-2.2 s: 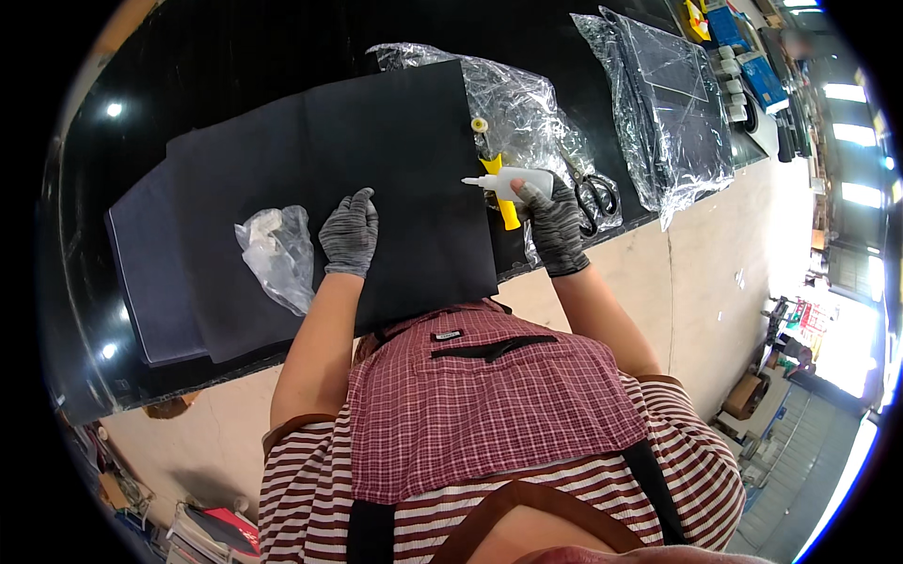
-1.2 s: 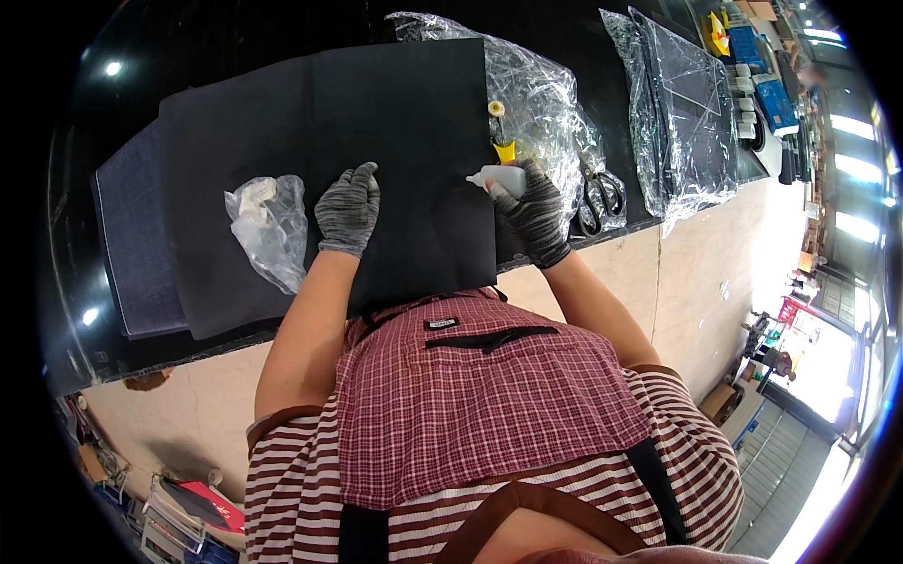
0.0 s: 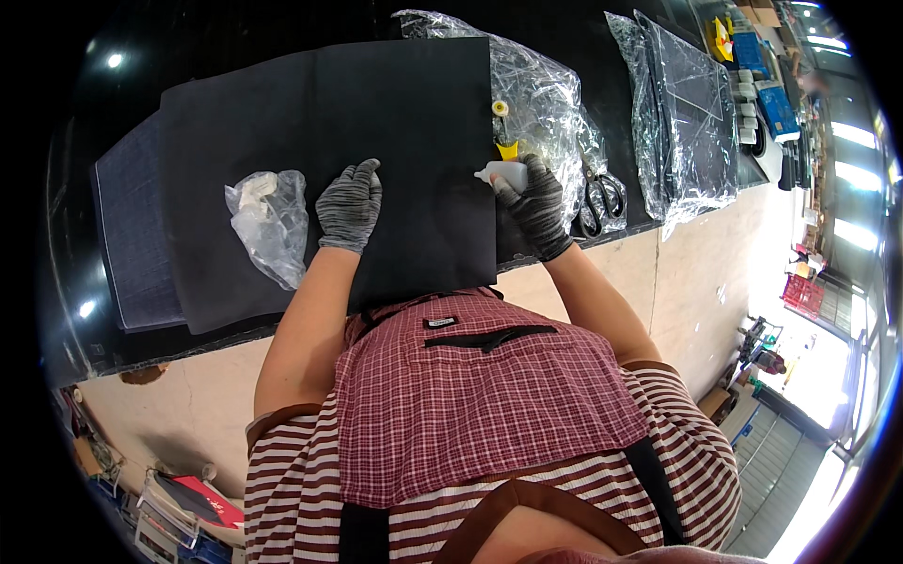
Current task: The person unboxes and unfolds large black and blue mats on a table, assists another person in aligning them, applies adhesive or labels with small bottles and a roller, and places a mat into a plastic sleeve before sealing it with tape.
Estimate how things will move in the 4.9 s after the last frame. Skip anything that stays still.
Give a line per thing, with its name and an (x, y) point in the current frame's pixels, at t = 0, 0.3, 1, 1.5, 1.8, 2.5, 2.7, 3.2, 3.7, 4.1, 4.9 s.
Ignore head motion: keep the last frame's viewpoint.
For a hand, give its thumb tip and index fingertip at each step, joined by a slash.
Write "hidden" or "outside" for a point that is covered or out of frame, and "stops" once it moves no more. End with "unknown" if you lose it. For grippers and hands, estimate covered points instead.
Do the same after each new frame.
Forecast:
small white glue bottle: (506, 176) (501, 173) (503, 189) (506, 174) (506, 192) (502, 189) (520, 194) (606, 166) (589, 145) (605, 145) (608, 149)
red bottle cap: hidden hidden hidden hidden hidden hidden hidden hidden (431, 192) (461, 110) (448, 79)
small plastic bag of labels: (268, 224) (268, 224) (268, 224) (268, 224) (268, 224) (268, 224) (268, 224) (268, 224) (268, 224) (268, 224) (307, 190)
left hand: (371, 173)/(373, 163) (371, 173)/(373, 163) (370, 174)/(373, 163) (371, 172)/(373, 162) (370, 172)/(372, 162) (369, 171)/(372, 161) (368, 171)/(371, 161) (356, 170)/(353, 149) (458, 200)/(441, 163) (447, 161)/(430, 123) (275, 210)/(273, 202)
right hand: (497, 182)/(511, 169) (494, 177)/(507, 164) (495, 189)/(507, 175) (499, 181)/(514, 167) (498, 193)/(510, 179) (496, 192)/(509, 178) (537, 194)/(532, 183) (619, 179)/(612, 168) (605, 155)/(610, 141) (606, 163)/(603, 162) (303, 201)/(307, 197)

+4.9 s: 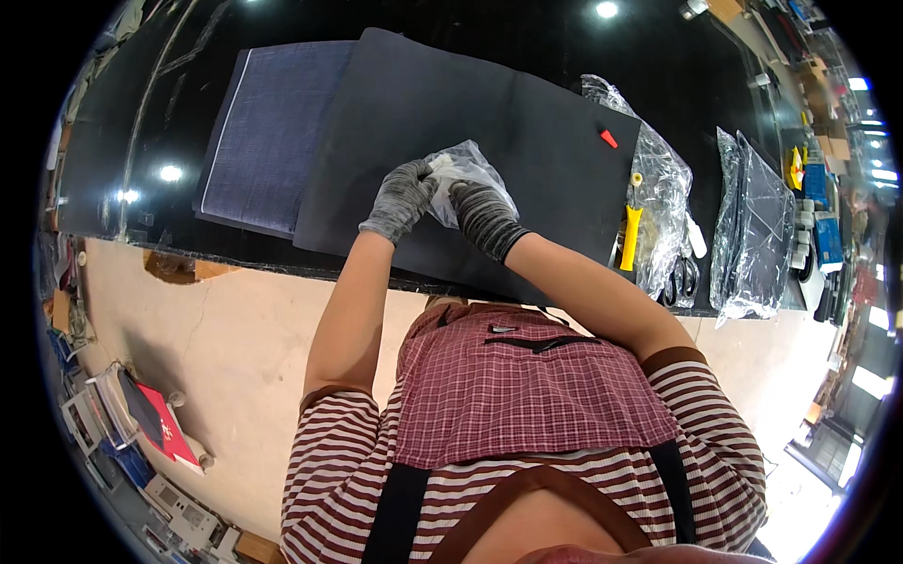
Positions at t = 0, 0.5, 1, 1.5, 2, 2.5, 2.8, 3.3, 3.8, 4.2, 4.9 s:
small plastic bag of labels: (466, 178) (459, 176) (462, 175) (479, 200) (479, 200) (479, 200) (479, 200) (479, 200) (479, 200) (446, 210) (437, 212)
small white label: hidden hidden hidden (519, 235) (572, 268) (598, 233) (593, 228) (593, 223) (598, 219) stops
yellow-handled roller: (632, 226) (632, 226) (632, 226) (632, 226) (632, 226) (632, 226) (632, 226) (632, 226) (621, 221) (633, 246) (601, 285)
left hand: (435, 180)/(432, 173) (423, 187)/(426, 180) (432, 193)/(428, 184) (509, 223)/(509, 224) (572, 272)/(569, 268) (574, 252)/(582, 245) (575, 254)/(585, 242) (577, 245)/(588, 232) (581, 243)/(589, 229) (445, 217)/(443, 173) (444, 214)/(431, 172)
right hand: (452, 187)/(451, 187) (431, 187)/(435, 190) (460, 204)/(461, 204) (541, 246)/(538, 230) (585, 267)/(585, 260) (606, 233)/(604, 230) (603, 226)/(602, 222) (599, 221)/(600, 215) (612, 235)/(624, 231) (628, 272)/(643, 247) (597, 312)/(609, 281)

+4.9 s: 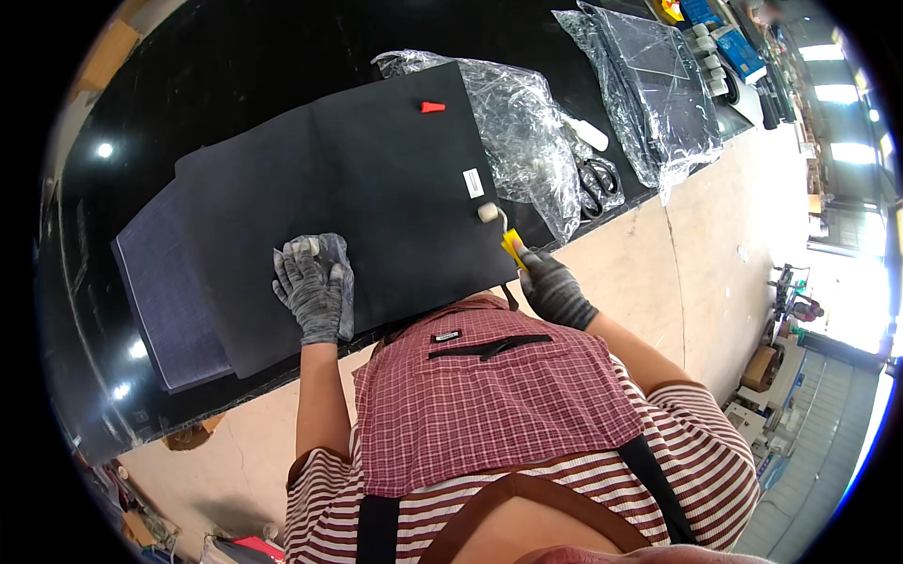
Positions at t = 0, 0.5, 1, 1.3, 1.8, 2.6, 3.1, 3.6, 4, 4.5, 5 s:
red bottle cap: (432, 107) (432, 107) (432, 107) (432, 107) (428, 112) (422, 119) (565, 104) (574, 104) stops
small plastic bag of labels: (325, 275) (322, 276) (319, 278) (318, 277) (504, 68) (569, 69) stops
yellow-handled roller: (511, 243) (495, 212) (503, 239) (549, 208) (574, 91) (601, 100) stops
black scissors: (593, 179) (593, 179) (593, 179) (593, 179) (593, 179) (593, 179) (593, 179) (574, 173) (587, 171) (599, 173) (599, 173)
right hand: (523, 268)/(517, 234) (510, 242)/(505, 208) (519, 269)/(513, 236) (558, 241)/(566, 214) (581, 111)/(588, 102) (586, 133)/(583, 123) (581, 141)/(587, 127) (574, 203)/(579, 174) (590, 193)/(593, 167) (496, 225)/(489, 210) (504, 191)/(500, 186)

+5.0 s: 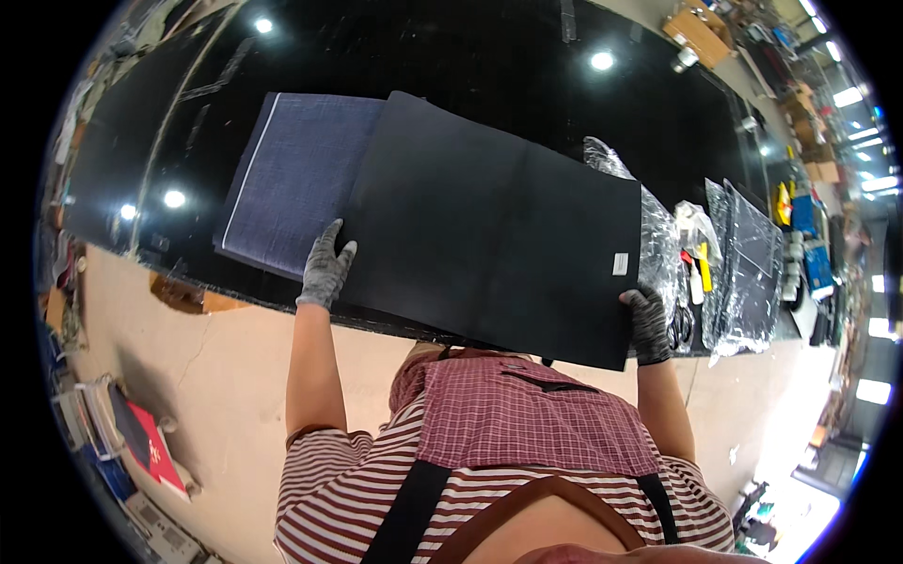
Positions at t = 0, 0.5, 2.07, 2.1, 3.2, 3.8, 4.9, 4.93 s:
blue lettered mat with black backing: (501, 226) (442, 216) (324, 190) (329, 186) (326, 189) (318, 186) (324, 200) (324, 201)
left hand: (351, 244)/(337, 220) (352, 232)/(357, 225) (223, 230)/(222, 229) (224, 224)/(224, 223) (237, 236)/(237, 242) (255, 266)/(251, 268) (282, 285)/(273, 291) (281, 286)/(272, 291)
right hand: (621, 293)/(617, 288) (448, 225)/(462, 223) (415, 209)/(432, 202) (416, 207)/(433, 200) (399, 214)/(411, 215) (400, 152)/(406, 138) (373, 109)/(365, 100) (371, 110)/(365, 102)

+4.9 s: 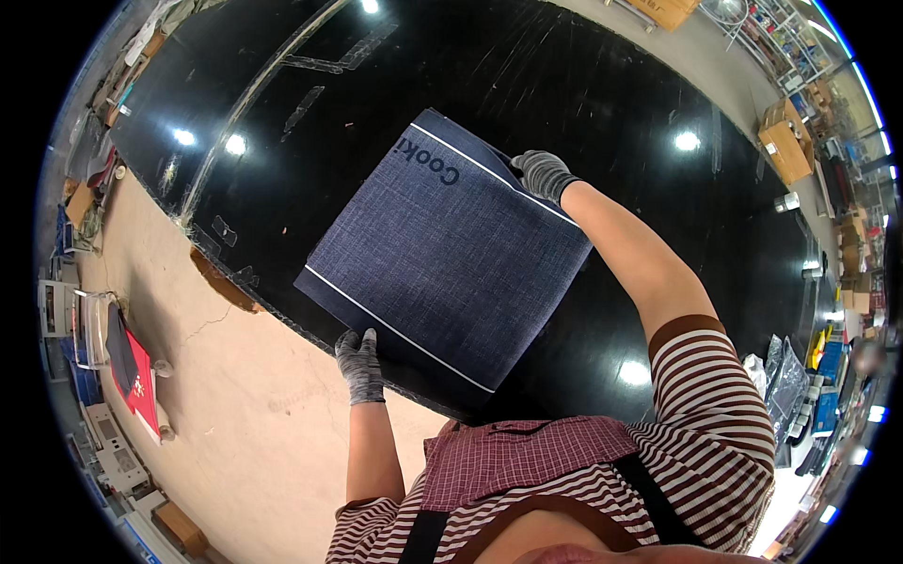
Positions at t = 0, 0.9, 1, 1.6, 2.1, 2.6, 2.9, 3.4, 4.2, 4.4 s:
black scissors: hidden hidden hidden hidden (697, 434) (687, 424) (692, 431) (700, 424) (708, 419) (691, 415)
blue lettered mat with black backing: (444, 261) (443, 259) (437, 263) (475, 250) (603, 334) stops
large clear plastic sleeve: (711, 395) (711, 395) (711, 395) (711, 395) (664, 378) (676, 406) (665, 408) (639, 407) (564, 383) (536, 382)
left hand: (368, 330)/(352, 329) (376, 324)/(361, 323) (368, 323)/(352, 322) (389, 318)/(388, 317) (573, 410)/(559, 409) (652, 387)/(665, 373) (645, 343)/(640, 342) (613, 313)/(609, 312) (502, 291)/(496, 283) (477, 282)/(471, 282)
right hand: (523, 180)/(514, 165) (519, 160)/(527, 160) (514, 162)/(528, 157) (658, 365)/(680, 348) (666, 376)/(670, 363) (682, 435)/(691, 426) (688, 435)/(693, 429) (683, 437)/(690, 425) (698, 430)/(707, 425) (677, 439)/(692, 424)

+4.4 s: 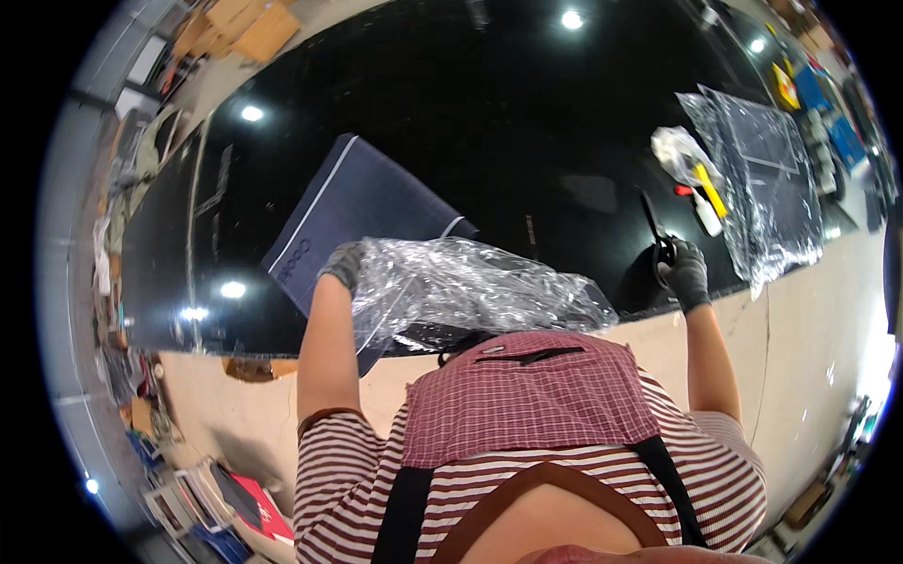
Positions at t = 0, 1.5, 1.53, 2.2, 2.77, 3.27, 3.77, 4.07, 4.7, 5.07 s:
black scissors: (659, 240) (626, 241) stops
blue lettered mat with black backing: (364, 237) (364, 237) (364, 237) (364, 237) (364, 237) (364, 237) (364, 237) (364, 237) (431, 193) (361, 184)
large clear plastic sleeve: (473, 292) (382, 314) (384, 312) (383, 241) (347, 261) (305, 271) (299, 267) (306, 263) (350, 279) (375, 268)
left hand: (381, 244)/(383, 247) (363, 275)/(369, 277) (363, 276)/(370, 277) (270, 286)/(258, 273) (406, 231)/(388, 215) (306, 252)/(300, 243) (315, 255)/(290, 227) (289, 261)/(282, 253) (373, 252)/(371, 249) (395, 241)/(406, 237)
right hand: (663, 274)/(672, 250) (462, 240)/(452, 216) (452, 275)/(437, 249) (426, 129)/(430, 132) (378, 286)/(368, 247) (392, 206)/(393, 202) (360, 217)/(359, 211) (376, 164)/(384, 160) (514, 160)/(529, 118) (442, 159)/(420, 135)

